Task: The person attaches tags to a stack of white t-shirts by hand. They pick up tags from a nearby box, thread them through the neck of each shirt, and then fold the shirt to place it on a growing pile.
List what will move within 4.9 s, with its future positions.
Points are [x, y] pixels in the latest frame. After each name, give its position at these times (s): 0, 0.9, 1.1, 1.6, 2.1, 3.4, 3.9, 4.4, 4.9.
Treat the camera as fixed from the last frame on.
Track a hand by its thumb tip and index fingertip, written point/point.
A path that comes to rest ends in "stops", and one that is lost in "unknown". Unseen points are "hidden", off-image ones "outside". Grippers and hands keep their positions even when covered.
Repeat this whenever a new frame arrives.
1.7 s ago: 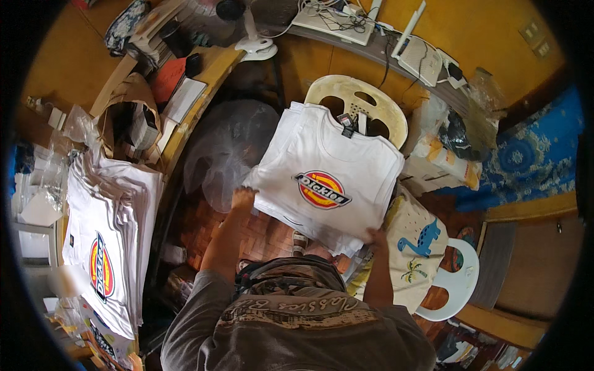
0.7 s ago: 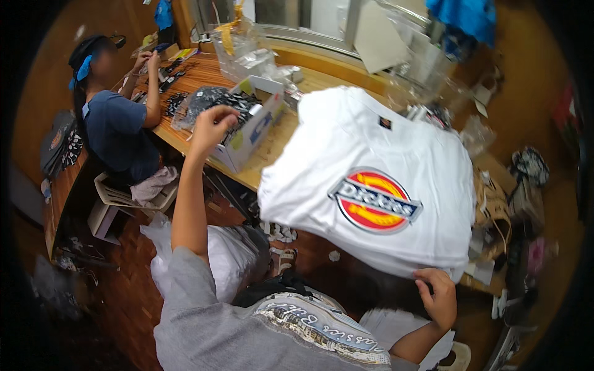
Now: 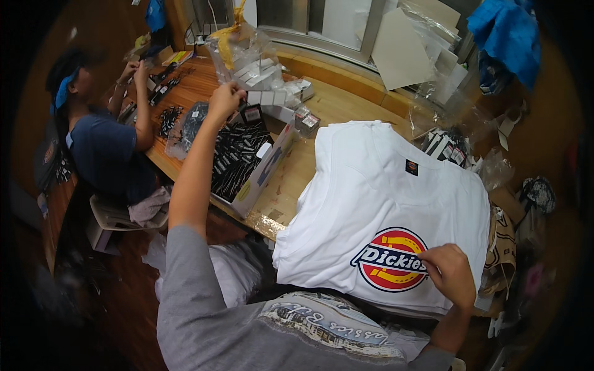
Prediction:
black hang tag with string and size strip: [255, 107] [440, 180] [472, 219] [463, 211] [465, 211] [453, 214] [447, 214] [451, 209] [436, 201]
left hand: [242, 95]/[239, 94] [434, 179]/[435, 165] [416, 184]/[413, 189] [406, 171]/[409, 164] [403, 166]/[404, 163] [403, 167]/[401, 162] [403, 169]/[404, 166] [399, 163]/[398, 158] [398, 132]/[396, 135]
right hand: [426, 262]/[426, 255] [464, 176]/[462, 149] [481, 215]/[471, 184] [448, 220]/[443, 214] [438, 196]/[434, 186] [415, 170]/[417, 167] [408, 176]/[409, 171] [408, 170]/[410, 175] [441, 178]/[439, 172]

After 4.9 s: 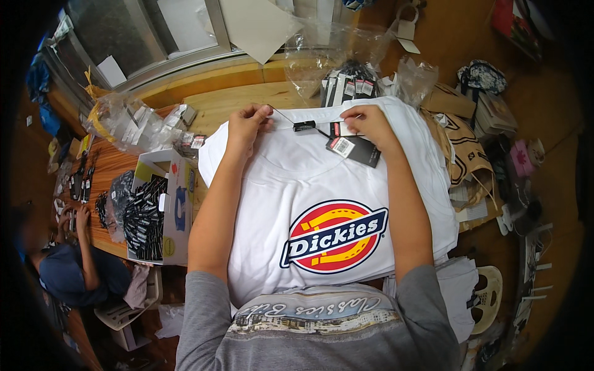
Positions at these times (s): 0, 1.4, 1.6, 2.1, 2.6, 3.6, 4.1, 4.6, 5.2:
white Dickies t-shirt: [325, 197] [325, 197] [325, 197] [325, 197] [325, 197] [319, 194] [314, 192] [320, 229] [319, 224]
black hang tag with string and size strip: [354, 148] [346, 157] [344, 157] [341, 156] [340, 158] [353, 163] [354, 163] hidden hidden
left hand: [268, 107]/[269, 111] [313, 136]/[310, 124] [312, 137]/[310, 124] [310, 141]/[310, 126] [312, 145]/[309, 123] [214, 139]/[213, 135] [196, 151]/[193, 139] [190, 263]/[195, 242] [140, 178]/[139, 174]
right hand: [346, 123]/[342, 117] [328, 141]/[324, 135] [326, 141]/[323, 135] [325, 143]/[321, 137] [323, 146]/[318, 143] [380, 118]/[380, 107] [398, 88]/[402, 85] [469, 192]/[462, 189] [286, 166]/[274, 168]

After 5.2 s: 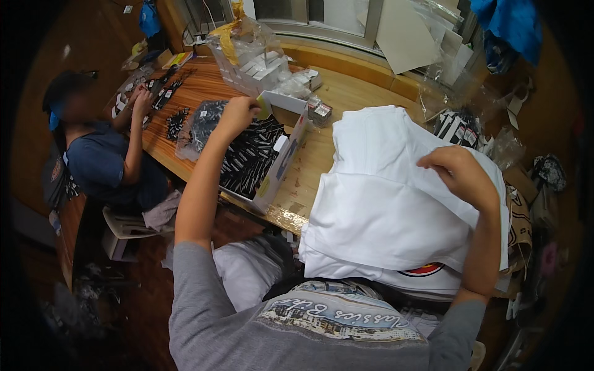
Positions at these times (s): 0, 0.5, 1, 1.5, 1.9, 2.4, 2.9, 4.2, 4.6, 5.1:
black hang tag with string and size strip: hidden [278, 78] [419, 116] [483, 194] stops
left hand: [261, 110]/[260, 106] [253, 73]/[253, 76] [392, 97]/[394, 100] [427, 149]/[424, 150] [433, 151]/[432, 148] [428, 163]/[430, 162] [428, 157]/[427, 155] [428, 154]/[428, 151] [422, 148]/[425, 146] [431, 119]/[430, 112]
right hand: [437, 169]/[427, 166] [408, 152]/[403, 141] [411, 121]/[410, 91] [480, 185]/[478, 165] [446, 165]/[445, 161] [443, 185]/[442, 182] [477, 150]/[475, 146] [435, 162]/[436, 169] [439, 160]/[437, 165] [446, 173]/[448, 169]

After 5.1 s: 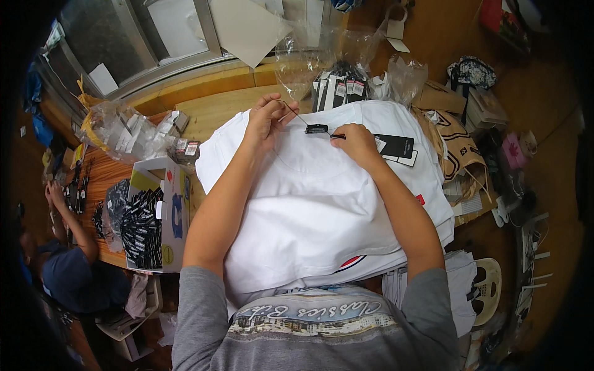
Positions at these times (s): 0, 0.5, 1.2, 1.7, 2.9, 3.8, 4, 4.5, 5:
white Dickies t-shirt: [317, 169] [317, 169] [317, 169] [317, 169] [317, 169] [298, 170] [297, 168] [294, 164] [318, 226]
black hang tag with string and size strip: [390, 147] [386, 153] [386, 152] [375, 152] [365, 157] [357, 154] [359, 154] [355, 152] hidden
left hand: [282, 102]/[279, 95] [321, 134]/[326, 120] [322, 141]/[328, 126] [322, 146]/[327, 132] [315, 99]/[316, 101] [193, 157]/[188, 151] [181, 144]/[179, 143] [175, 149]/[173, 133] [174, 259]/[175, 244]
right hand: [335, 143]/[336, 137] [335, 144]/[333, 139] [336, 145]/[334, 139] [334, 151]/[332, 144] [317, 155]/[316, 150] [394, 97]/[391, 97] [394, 93]/[394, 91] [387, 100]/[392, 99] [456, 144]/[454, 128]

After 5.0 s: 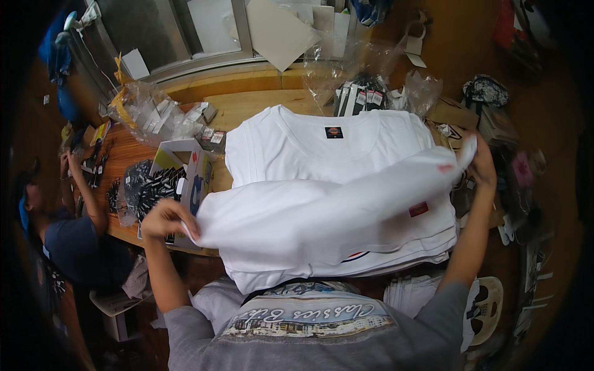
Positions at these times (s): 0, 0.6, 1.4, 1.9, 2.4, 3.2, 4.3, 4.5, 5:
black hang tag with string and size strip: hidden hidden [208, 107] [396, 98] [391, 121] [390, 123] stops
left hand: [189, 229]/[193, 215] [161, 164]/[159, 162] [180, 100]/[185, 101] [337, 112]/[336, 114] [330, 122]/[328, 121] [325, 134]/[323, 132] [328, 133]/[325, 130] [327, 132]/[326, 130] [319, 136]/[313, 134]
right hand: [460, 148]/[459, 133] [460, 144]/[452, 140] [263, 121]/[252, 67] [388, 93]/[380, 75] [342, 126]/[338, 109] [347, 125]/[348, 123] [338, 133]/[338, 131] [334, 138]/[330, 134] [334, 131]/[338, 135]

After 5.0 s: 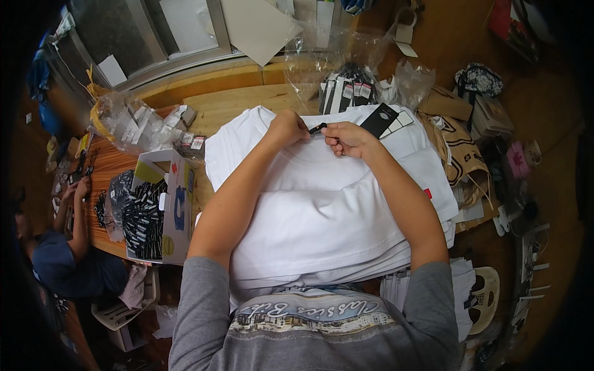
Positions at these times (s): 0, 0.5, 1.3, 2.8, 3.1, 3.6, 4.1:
black hang tag with string and size strip: [380, 122] [378, 121] [387, 120] [354, 140] [356, 140] [350, 142] [354, 139]
left hand: [306, 136]/[300, 134] [313, 134]/[305, 134] [322, 144]/[321, 144] [327, 133]/[325, 136] [329, 139]/[326, 142] [236, 128]/[232, 122] [214, 146]/[206, 136]
right hand: [322, 130]/[327, 135] [322, 127]/[330, 133] [351, 139]/[346, 130] [336, 141]/[341, 131] [336, 143]/[339, 133] [408, 106]/[413, 107] [416, 87]/[417, 86]

